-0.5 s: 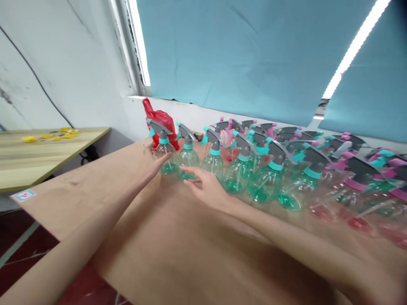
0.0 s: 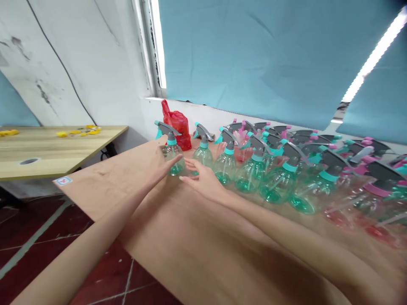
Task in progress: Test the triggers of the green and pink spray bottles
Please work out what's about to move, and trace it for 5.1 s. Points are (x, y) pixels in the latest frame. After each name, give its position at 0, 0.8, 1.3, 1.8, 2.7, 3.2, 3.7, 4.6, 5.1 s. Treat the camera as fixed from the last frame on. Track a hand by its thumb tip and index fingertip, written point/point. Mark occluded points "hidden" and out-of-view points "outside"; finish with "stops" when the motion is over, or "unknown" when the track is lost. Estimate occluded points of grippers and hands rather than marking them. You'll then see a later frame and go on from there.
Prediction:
green spray bottle with teal collar: (210, 171) (313, 233) outside outside outside outside outside outside outside
right hand: (182, 179)/(181, 159) (306, 195)/(301, 185) outside outside outside outside outside outside outside

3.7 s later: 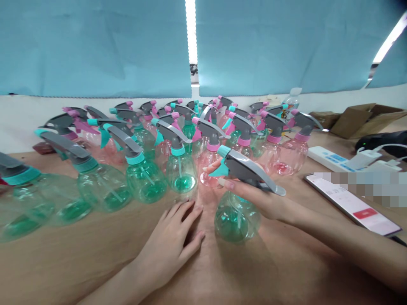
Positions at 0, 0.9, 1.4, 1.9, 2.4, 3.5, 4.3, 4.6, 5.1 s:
right hand: (220, 185)/(215, 173) (223, 188)/(228, 187) (224, 190)/(232, 189) (223, 184)/(218, 174) (224, 185)/(217, 174) (227, 184)/(242, 188) (224, 186)/(215, 175) stops

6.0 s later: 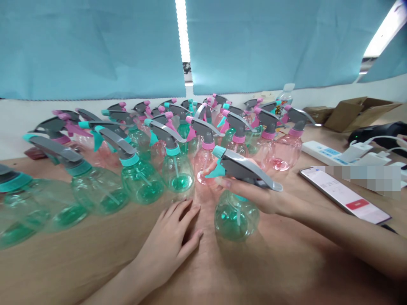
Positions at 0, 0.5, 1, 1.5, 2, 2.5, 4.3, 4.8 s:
right hand: (221, 184)/(216, 180) (220, 181)/(244, 184) (218, 186)/(211, 176) (218, 187)/(210, 177) (218, 186)/(209, 176) (219, 186)/(217, 180) unknown

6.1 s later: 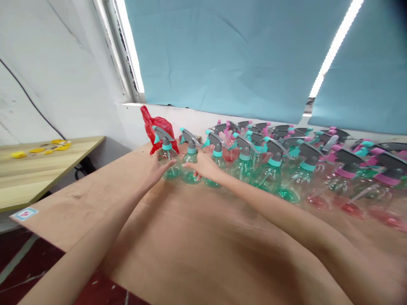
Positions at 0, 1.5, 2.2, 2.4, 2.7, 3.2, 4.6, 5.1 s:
green spray bottle with teal collar: (169, 162) (258, 156) hidden hidden hidden hidden hidden hidden
green spray bottle with gray collar: (191, 165) (343, 230) outside outside outside outside outside outside
left hand: (175, 159)/(167, 148) (346, 259)/(328, 205) (363, 258)/(362, 212) (328, 239)/(342, 211) (327, 239)/(333, 215) (330, 240)/(334, 217) stops
right hand: (181, 165)/(192, 153) (372, 235)/(348, 202) (402, 200)/(384, 186) unknown

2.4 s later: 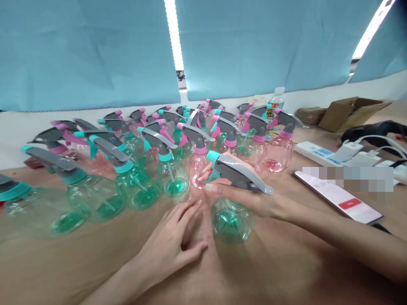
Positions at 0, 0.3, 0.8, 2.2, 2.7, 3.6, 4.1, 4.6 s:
left hand: (200, 240)/(204, 204) (201, 239)/(204, 208) (202, 240)/(206, 209) (202, 239)/(206, 211) stops

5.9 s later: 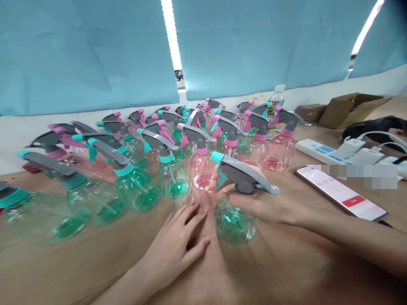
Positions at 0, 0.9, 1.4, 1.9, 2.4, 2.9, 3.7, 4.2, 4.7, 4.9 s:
right hand: (222, 195)/(221, 189) (219, 188)/(203, 169) (220, 190)/(208, 178) (219, 188)/(210, 175) (217, 188)/(203, 167) (220, 188)/(202, 175) (224, 195)/(230, 192) (222, 192)/(203, 178) (223, 190)/(208, 167) (220, 191)/(205, 172)

